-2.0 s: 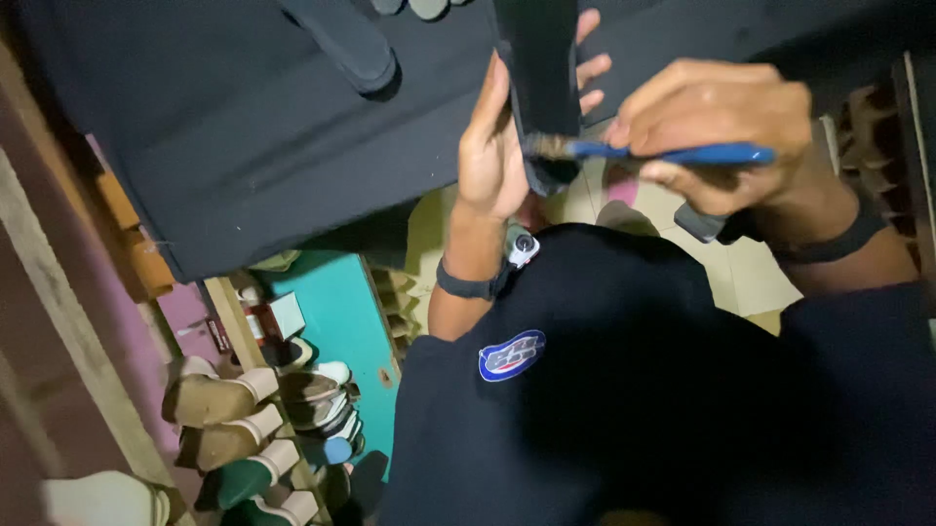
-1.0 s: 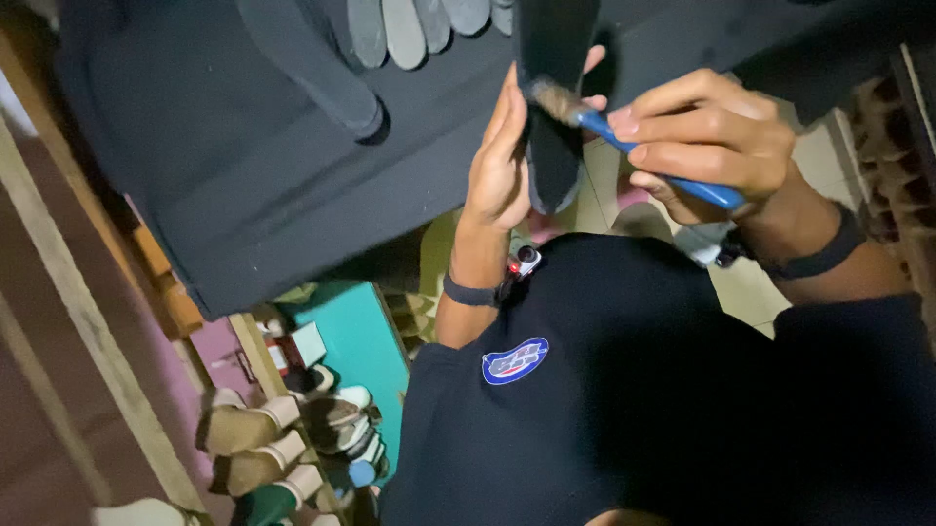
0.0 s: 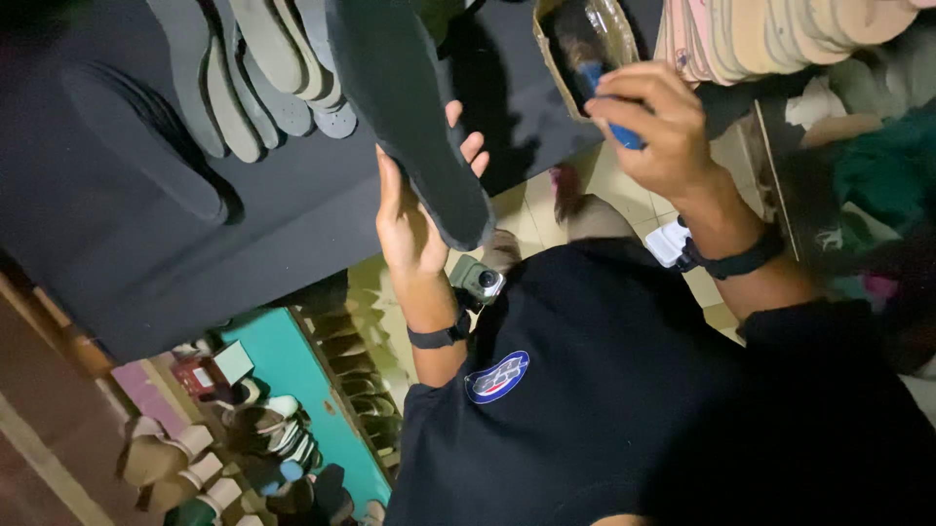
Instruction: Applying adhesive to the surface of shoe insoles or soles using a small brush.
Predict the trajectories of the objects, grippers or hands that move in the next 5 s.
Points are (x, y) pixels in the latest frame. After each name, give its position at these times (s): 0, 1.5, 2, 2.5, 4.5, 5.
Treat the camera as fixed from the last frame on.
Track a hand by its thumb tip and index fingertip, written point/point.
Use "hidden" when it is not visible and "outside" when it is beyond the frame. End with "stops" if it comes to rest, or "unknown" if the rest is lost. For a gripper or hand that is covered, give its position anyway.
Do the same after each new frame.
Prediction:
dark grey insole: (405, 105) outside outside outside hidden hidden
blue-handled glue brush: (600, 91) (774, 17) stops
left hand: (378, 156)/(406, 105) outside outside outside outside outside
right hand: (595, 113)/(593, 103) outside outside outside unknown

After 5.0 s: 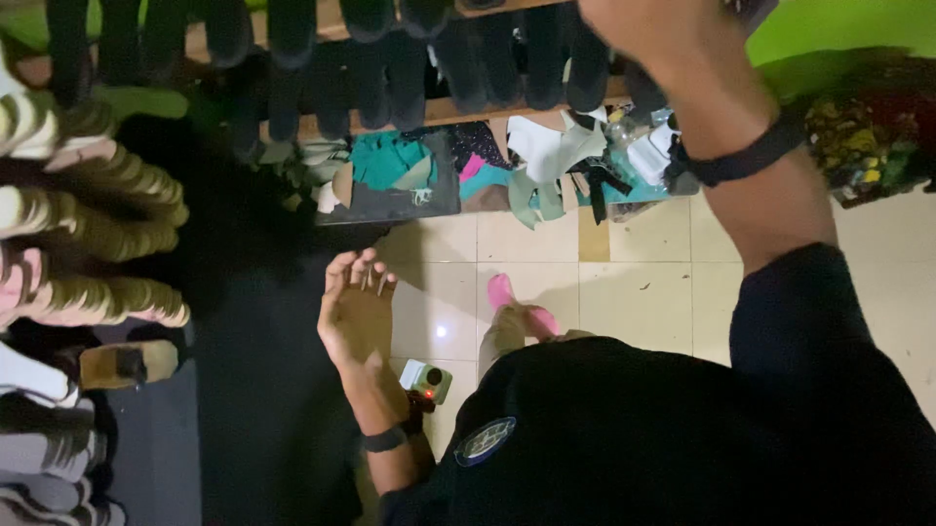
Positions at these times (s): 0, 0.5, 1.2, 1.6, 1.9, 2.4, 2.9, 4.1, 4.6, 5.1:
dark grey insole: hidden hidden outside outside outside outside outside outside outside (92, 507)
left hand: (339, 282)/(351, 262) (288, 330)/(298, 306) outside outside outside outside outside outside outside outside

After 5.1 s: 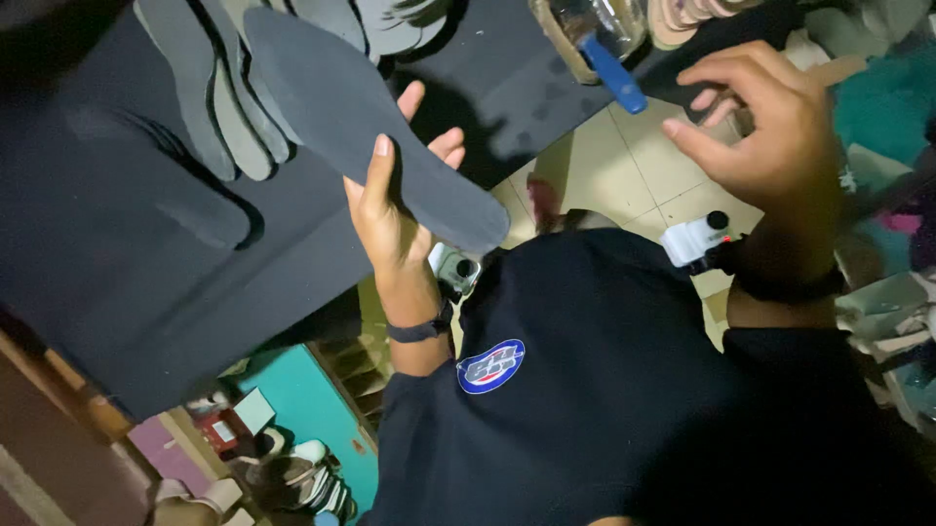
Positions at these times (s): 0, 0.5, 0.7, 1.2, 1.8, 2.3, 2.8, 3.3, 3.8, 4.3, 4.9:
blue-handled glue brush: (603, 61) (667, 51) (671, 45) (743, 12) (740, 19) (744, 16) outside outside outside (585, 142) (620, 28)
dark grey insole: (373, 131) (388, 147) (390, 160) (400, 147) (421, 135) (429, 130) (439, 117) (477, 78) (520, 56) (494, 51) (515, 48)
left hand: (378, 137)/(384, 91) (451, 147)/(456, 100) (441, 163)/(451, 114) (446, 151)/(470, 108) (466, 139)/(484, 101) (478, 133)/(496, 97) (473, 130)/(494, 88) (414, 131)/(519, 82) (451, 107)/(528, 57) (427, 104)/(506, 47) (455, 106)/(551, 81)
right hand: (659, 111)/(679, 73) (704, 87)/(704, 53) (697, 81)/(692, 58) (775, 23)/(789, 2) (773, 23)/(793, 4) (800, 12)/outside outside outside (740, 30)/outside (576, 189)/(577, 169) (631, 117)/(637, 80)

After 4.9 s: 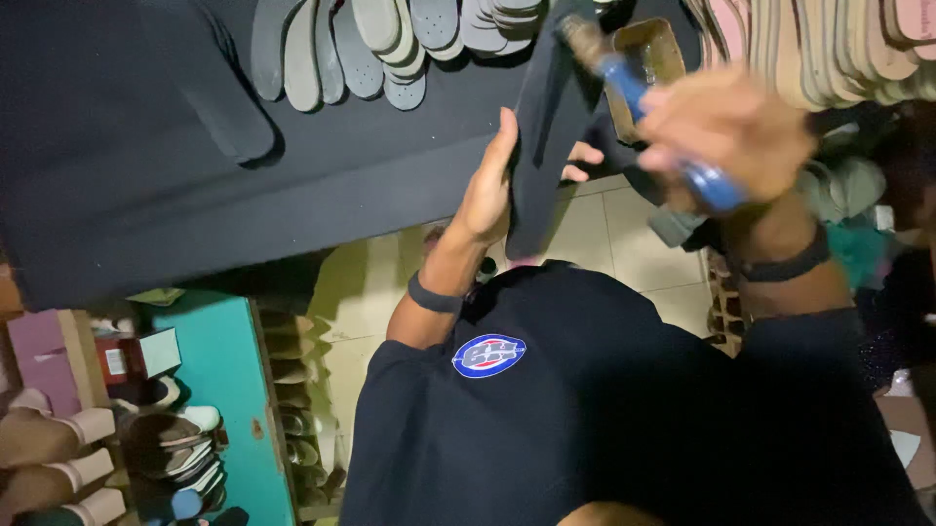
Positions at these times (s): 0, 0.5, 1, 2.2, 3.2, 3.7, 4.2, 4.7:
blue-handled glue brush: (646, 110) (692, 147) (606, 217) (674, 164) (640, 229) (663, 156) (700, 158) (626, 231)
dark grey insole: (550, 120) (562, 126) (532, 134) (567, 147) (550, 140) (576, 151) (567, 154) (551, 142)
left hand: (501, 113)/(582, 128) (509, 113)/(586, 112) (479, 111)/(572, 119) (506, 137)/(593, 140) (487, 130)/(564, 113) (533, 156)/(566, 111) (514, 140)/(575, 131) (494, 125)/(556, 107)
right hand: (642, 156)/(656, 127) (698, 173)/(697, 152) (598, 237)/(607, 220) (649, 194)/(675, 174) (637, 240)/(637, 227) (651, 171)/(666, 159) (686, 182)/(694, 166) (622, 241)/(629, 227)

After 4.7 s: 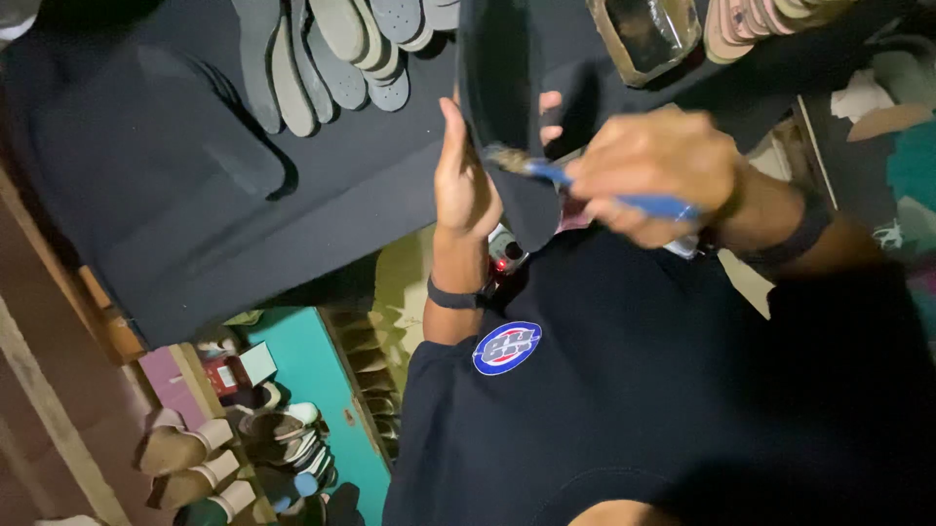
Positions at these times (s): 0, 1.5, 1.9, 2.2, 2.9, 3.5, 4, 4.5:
blue-handled glue brush: (588, 184) (567, 194) (638, 86) (571, 207) (608, 178) (604, 205) (578, 173) (637, 83)
dark grey insole: (503, 105) (504, 91) (526, 98) (504, 93) (516, 91) (502, 89) (511, 89) (522, 96)
left hand: (438, 107)/(496, 66) (451, 96)/(512, 67) (482, 101)/(525, 58) (460, 92)/(492, 50) (473, 97)/(504, 47) (452, 94)/(488, 50) (467, 104)/(501, 60) (470, 115)/(507, 69)
right hand: (588, 195)/(587, 180) (565, 216)/(565, 197) (622, 116)/(629, 97) (570, 230)/(569, 208) (603, 196)/(597, 182) (593, 221)/(588, 205) (572, 199)/(577, 181) (620, 121)/(635, 97)

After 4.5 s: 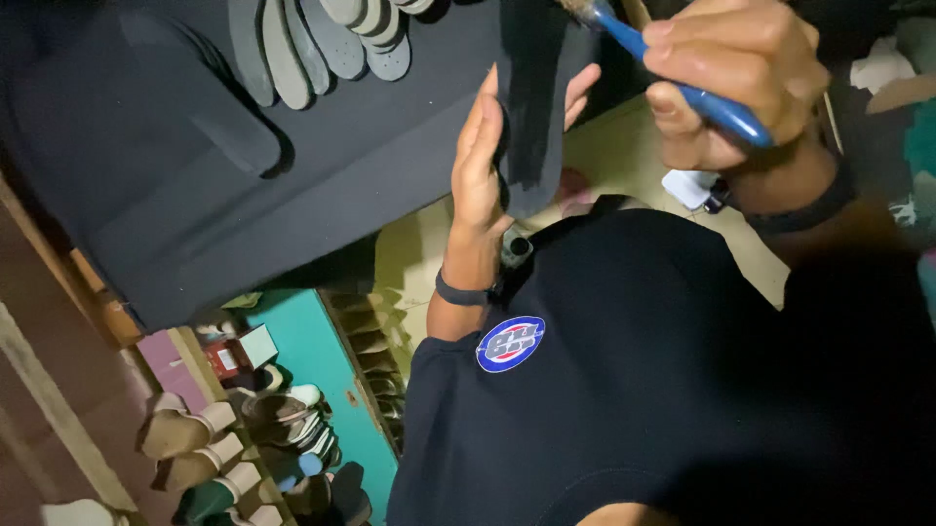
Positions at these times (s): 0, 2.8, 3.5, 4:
blue-handled glue brush: (661, 64) (817, 21) (690, 61) (688, 62)
dark grey insole: (535, 76) (574, 81) stops
left hand: (480, 96)/(520, 46) (509, 136)/(562, 96) (511, 138)/(564, 102) (517, 127)/(569, 92)
right hand: (640, 106)/(659, 80) (814, 10)/(811, 25) (781, 96)/(769, 66) (684, 71)/(690, 52)

